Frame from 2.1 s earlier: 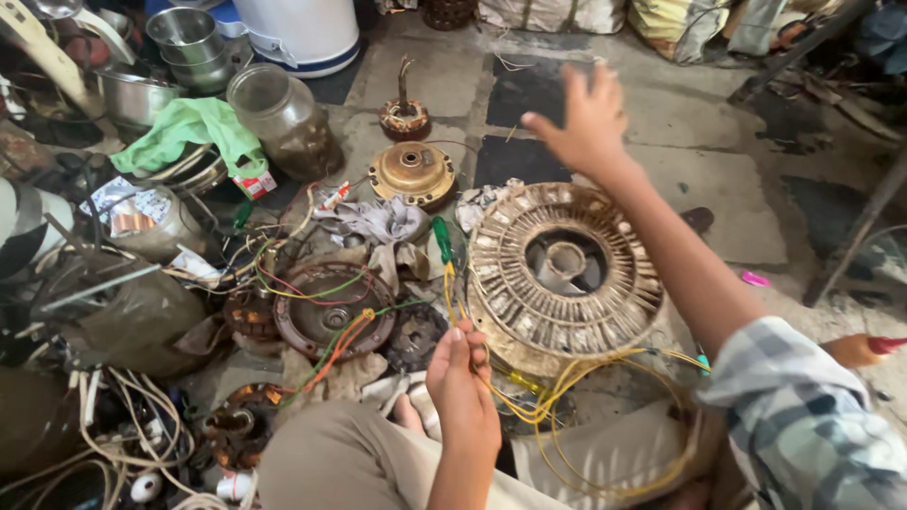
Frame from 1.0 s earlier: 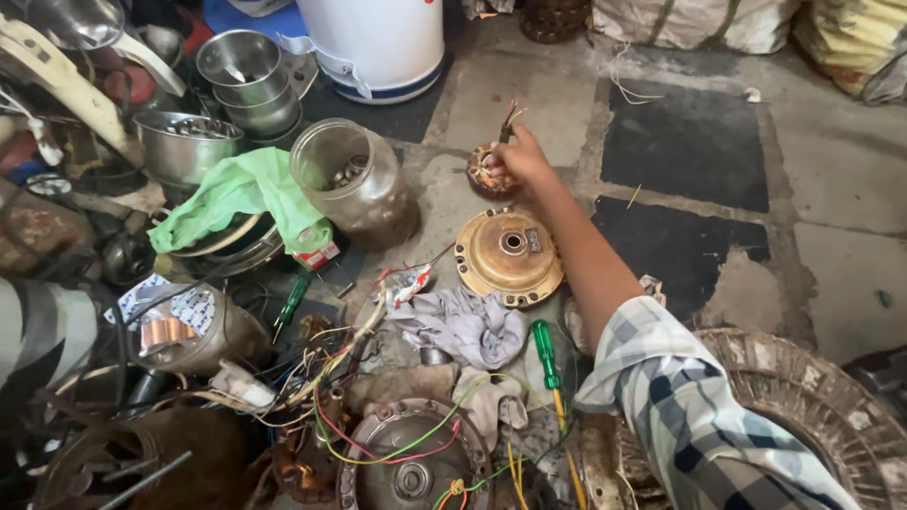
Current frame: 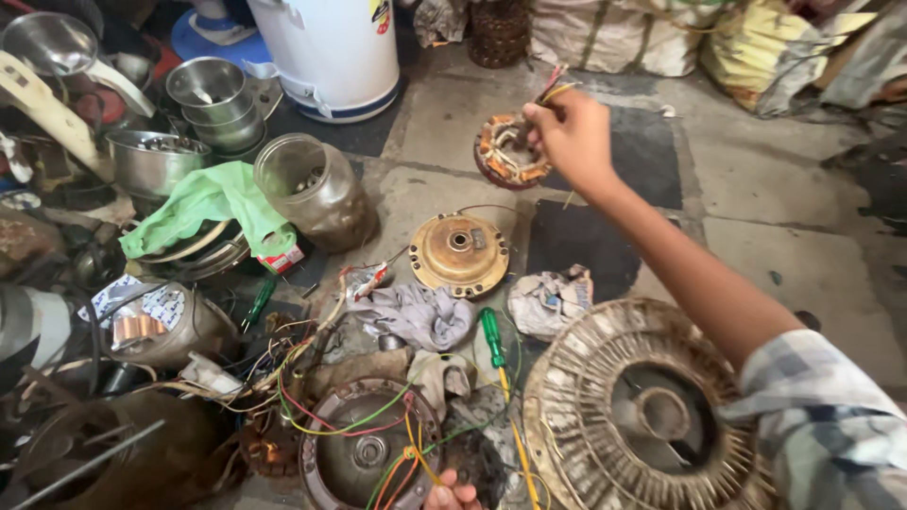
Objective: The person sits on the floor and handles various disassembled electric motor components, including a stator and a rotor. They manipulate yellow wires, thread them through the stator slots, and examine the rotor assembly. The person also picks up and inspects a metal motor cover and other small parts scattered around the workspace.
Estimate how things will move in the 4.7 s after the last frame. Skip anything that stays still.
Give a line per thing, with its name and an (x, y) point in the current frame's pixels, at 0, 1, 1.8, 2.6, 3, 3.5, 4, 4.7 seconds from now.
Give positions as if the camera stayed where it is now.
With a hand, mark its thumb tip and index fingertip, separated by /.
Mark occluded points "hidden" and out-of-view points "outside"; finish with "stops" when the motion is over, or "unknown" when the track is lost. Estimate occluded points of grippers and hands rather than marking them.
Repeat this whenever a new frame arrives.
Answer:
red-edged stator with copper coils and shaft: (513, 150) (726, 454) (705, 432) (702, 427) (698, 437) stops
long yellow wires: (419, 450) outside outside outside outside outside outside outside
left hand: (430, 454)/(437, 446) outside outside/(492, 507) outside outside outside outside outside
right hand: (529, 111)/(534, 123) (764, 418)/(767, 424) (745, 396)/(755, 409) (730, 410)/(746, 399) outside outside outside outside

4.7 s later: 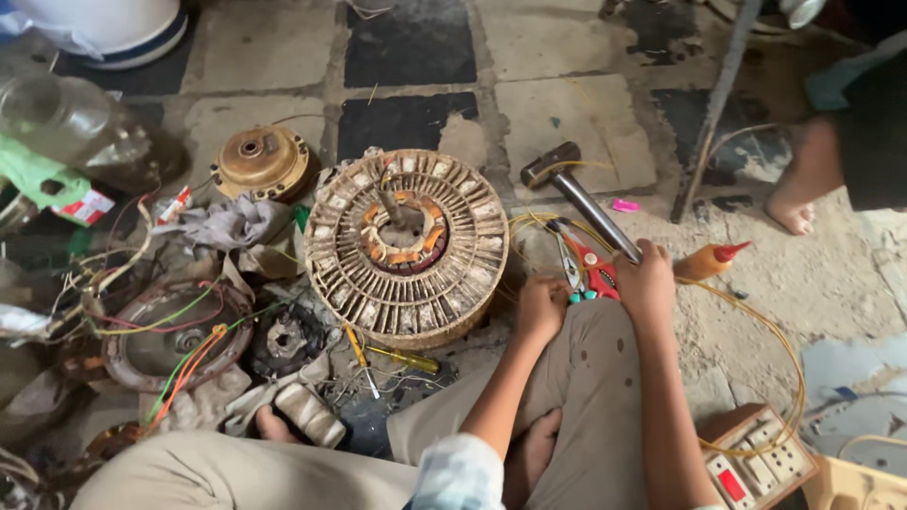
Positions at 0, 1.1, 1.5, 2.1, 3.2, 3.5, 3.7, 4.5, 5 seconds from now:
red-edged stator with copper coils and shaft: (404, 229) (407, 218) (385, 259) (386, 257) (369, 238) stops
long yellow wires: (595, 241) (531, 205) stops
left hand: (567, 291)/(567, 285) (391, 196)/(392, 184) (322, 191)/(326, 181) (275, 191)/(299, 187) (283, 213)/(306, 210) (284, 212)/(307, 210) stops
right hand: (623, 254)/(637, 239) (502, 201)/(492, 202) (460, 231)/(451, 227) (422, 260)/(428, 226) (370, 298)/(411, 194) (372, 293)/(411, 195) stops

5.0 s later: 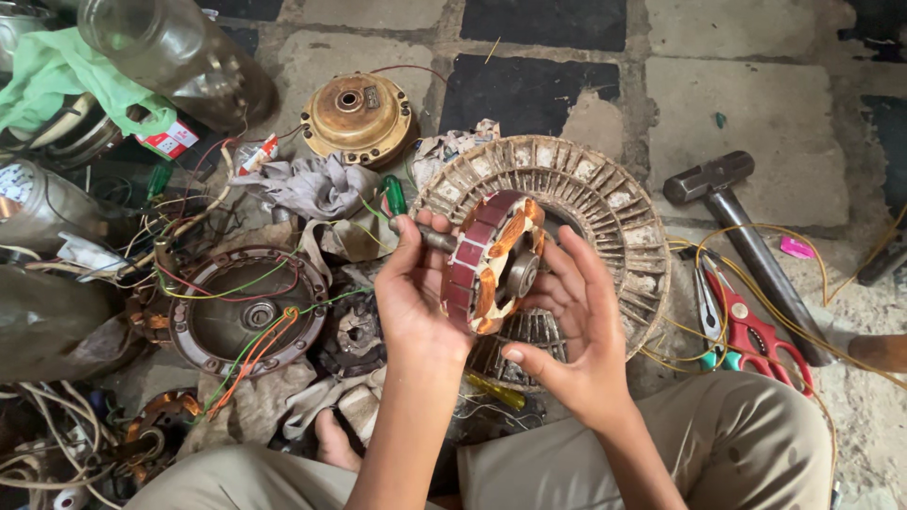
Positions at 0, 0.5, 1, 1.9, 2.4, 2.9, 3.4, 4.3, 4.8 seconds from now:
red-edged stator with copper coils and shaft: (493, 262) (512, 272) (531, 277) (555, 295) outside outside outside hidden hidden
left hand: (399, 221)/(419, 222) (405, 219)/(427, 218) (425, 220)/(445, 213) (435, 242)/(454, 232) outside outside outside unknown
right hand: (505, 353)/(572, 233) (535, 348)/(572, 225) (553, 338)/(553, 236) (601, 351)/(559, 254) outside unknown

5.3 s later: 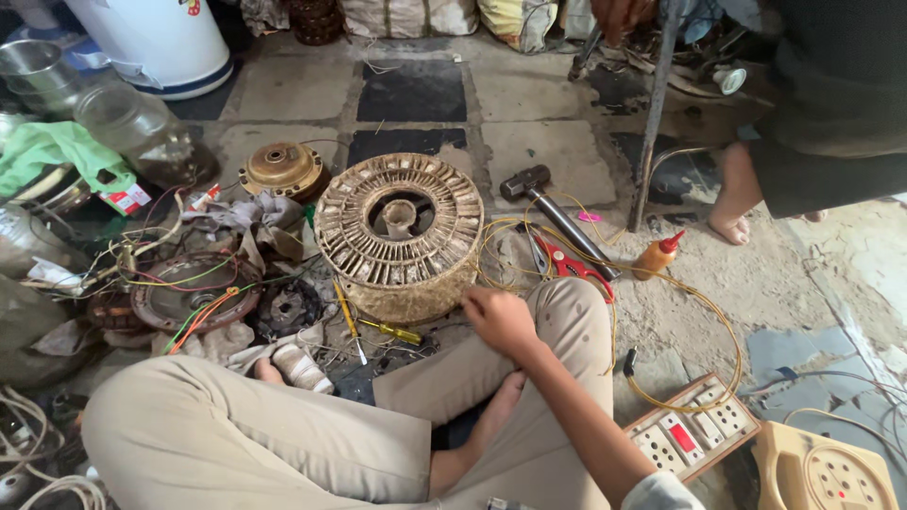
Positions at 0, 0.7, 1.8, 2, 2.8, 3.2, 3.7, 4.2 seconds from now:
round maroon metal motor cover: (196, 290) (196, 290) (196, 290) (211, 297) (146, 260) (356, 328) (339, 334) (364, 328)
left hand: outside (426, 340)/(421, 338) (181, 274)/(160, 275) (175, 288)/(149, 299) (89, 276)/(65, 281) (292, 304)/(282, 282) (305, 316)/(304, 284) (369, 329)/(363, 309)
right hand: (466, 302)/(469, 299) (449, 310)/(439, 314) (410, 351)/(409, 342) (410, 354)/(408, 339) (400, 346)/(394, 338) (402, 350)/(393, 330) (408, 364)/(373, 332) (369, 405)/(380, 325)

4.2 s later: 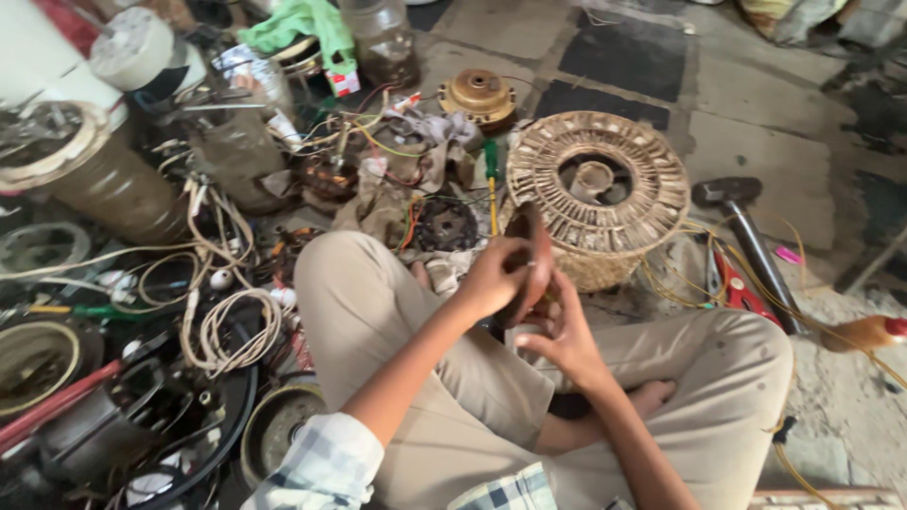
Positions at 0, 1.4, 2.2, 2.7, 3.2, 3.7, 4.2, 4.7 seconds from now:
round maroon metal motor cover: (526, 264) (620, 243) (625, 218) stops
left hand: (535, 266)/(533, 245) (418, 320)/(414, 292) (279, 409)/(234, 374) (316, 170)/(291, 169) (330, 171)/(322, 178) (327, 172)/(320, 177) (327, 170)/(320, 175) (344, 126)/(334, 122)
right hand: (519, 337)/(548, 267) (694, 282)/(646, 249) (484, 285)/(480, 284) (451, 302)/(445, 295) stops

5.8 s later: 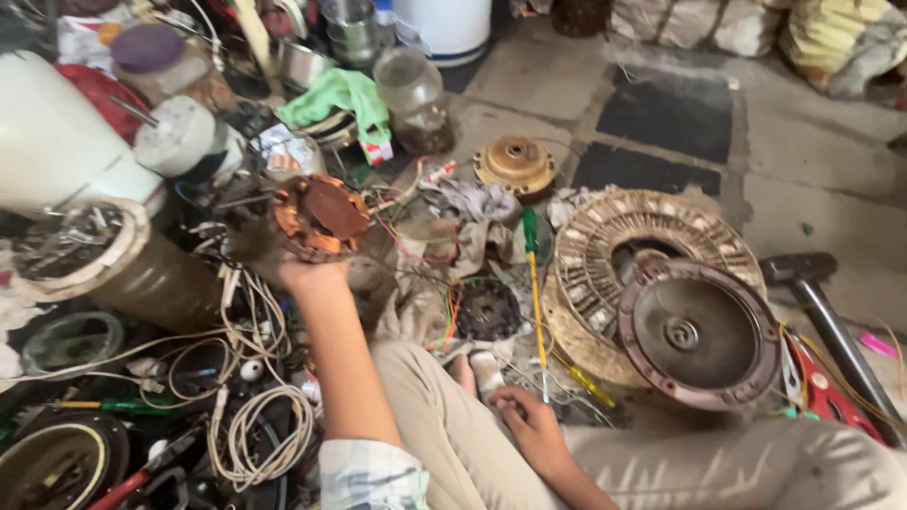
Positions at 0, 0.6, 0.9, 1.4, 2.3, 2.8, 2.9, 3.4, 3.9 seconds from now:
dark stator with shaft and coloured leads: (319, 217) (459, 266) (525, 335) (481, 309) (375, 246) (375, 246) (375, 246) hidden hidden
stator with orange coils and bearing: (328, 348) (328, 348) (328, 348) (328, 348) (328, 348) (315, 304) (316, 287) (521, 247) (523, 291)
left hand: (276, 213)/(290, 204) (440, 196)/(446, 203) (535, 284)/(539, 275) (482, 236)/(474, 232) (318, 353)/(312, 315) (272, 273)/(288, 276) (267, 251)/(284, 253) (409, 200)/(442, 192) (457, 283)/(456, 266)
right hand: (503, 406)/(495, 400) (517, 393)/(504, 388) (574, 371)/(541, 347) (540, 381)/(520, 363) (523, 383)/(510, 369) (521, 385)/(510, 371) (520, 386)/(510, 371) (512, 399)/(507, 377) (511, 404)/(507, 379)

